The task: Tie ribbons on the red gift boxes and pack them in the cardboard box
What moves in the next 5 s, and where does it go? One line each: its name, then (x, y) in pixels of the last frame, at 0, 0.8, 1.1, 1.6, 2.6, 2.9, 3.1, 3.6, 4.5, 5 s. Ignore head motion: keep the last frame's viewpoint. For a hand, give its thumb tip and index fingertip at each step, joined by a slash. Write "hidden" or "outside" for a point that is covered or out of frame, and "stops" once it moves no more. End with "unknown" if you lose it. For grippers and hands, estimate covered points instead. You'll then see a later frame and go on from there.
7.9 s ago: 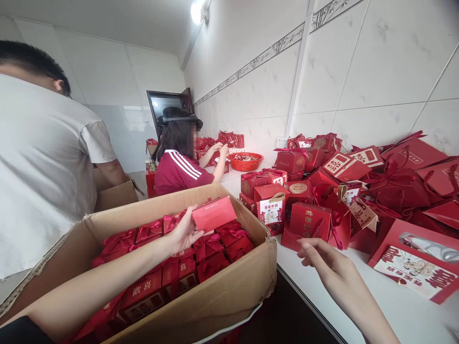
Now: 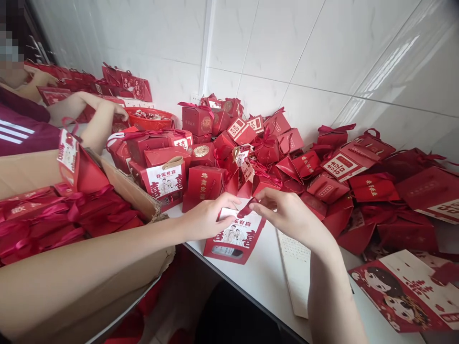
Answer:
left hand: (234, 218)/(239, 205) (235, 216)/(250, 209) (236, 213)/(249, 207) (236, 216)/(248, 209) (234, 214)/(237, 194) (235, 214)/(233, 200) (235, 215)/(235, 204) (234, 216)/(233, 213) (236, 216)/(236, 217) (237, 215)/(235, 218)
right hand: (252, 203)/(254, 203) (251, 216)/(252, 224) (250, 215)/(251, 223) (249, 216)/(252, 225) (246, 217)/(240, 216) (246, 217)/(244, 220) (248, 216)/(245, 221) (248, 217)/(245, 219) (241, 214)/(240, 208) (243, 205)/(246, 205)

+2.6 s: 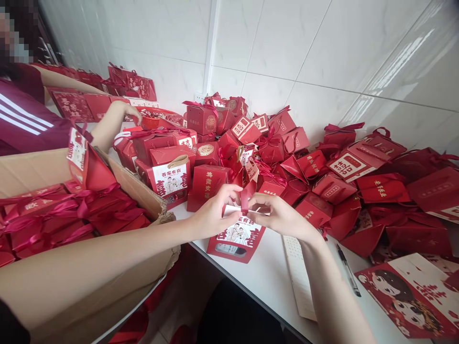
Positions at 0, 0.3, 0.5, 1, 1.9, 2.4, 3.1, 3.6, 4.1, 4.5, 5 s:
left hand: (239, 213)/(242, 193) (239, 213)/(238, 198) (239, 213)/(239, 203) (239, 214)/(238, 212) (240, 215)/(240, 216) stops
right hand: (250, 216)/(244, 215) (251, 216)/(249, 219) (253, 215)/(249, 220) (252, 216)/(250, 218) (245, 212)/(245, 206) (248, 204)/(250, 204) (255, 218)/(256, 219) (255, 216)/(252, 221) (254, 216)/(255, 221) (255, 216)/(253, 222) (248, 216)/(249, 212)

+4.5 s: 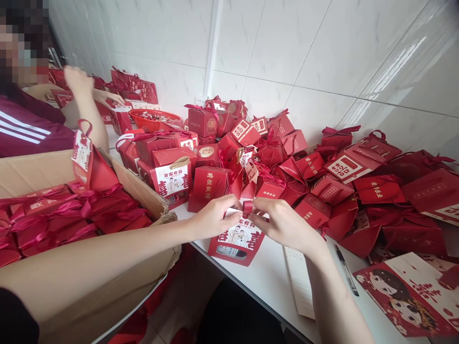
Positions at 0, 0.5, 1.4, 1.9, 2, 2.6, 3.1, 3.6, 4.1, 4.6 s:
right hand: (255, 215)/(252, 221) (248, 215)/(249, 212) (254, 205)/(254, 205) (252, 211)/(251, 207) (252, 210)/(252, 208) (254, 219)/(253, 217) (257, 217)/(256, 222) stops

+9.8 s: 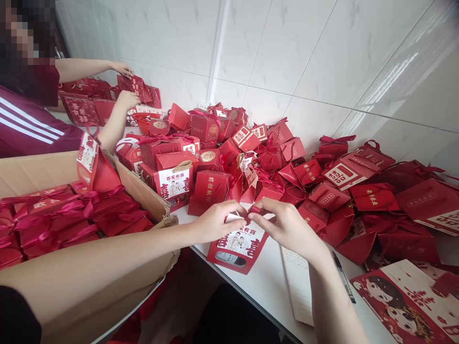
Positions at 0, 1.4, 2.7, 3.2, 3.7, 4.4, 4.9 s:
left hand: (247, 222)/(247, 220) (243, 218)/(239, 222) (240, 220)/(237, 223) (240, 221)/(238, 222) stops
right hand: (252, 215)/(256, 220) (250, 208)/(252, 210) (255, 225)/(256, 231) (256, 226)/(256, 232) (255, 226)/(253, 229) (247, 221)/(257, 225) (248, 213)/(258, 221)

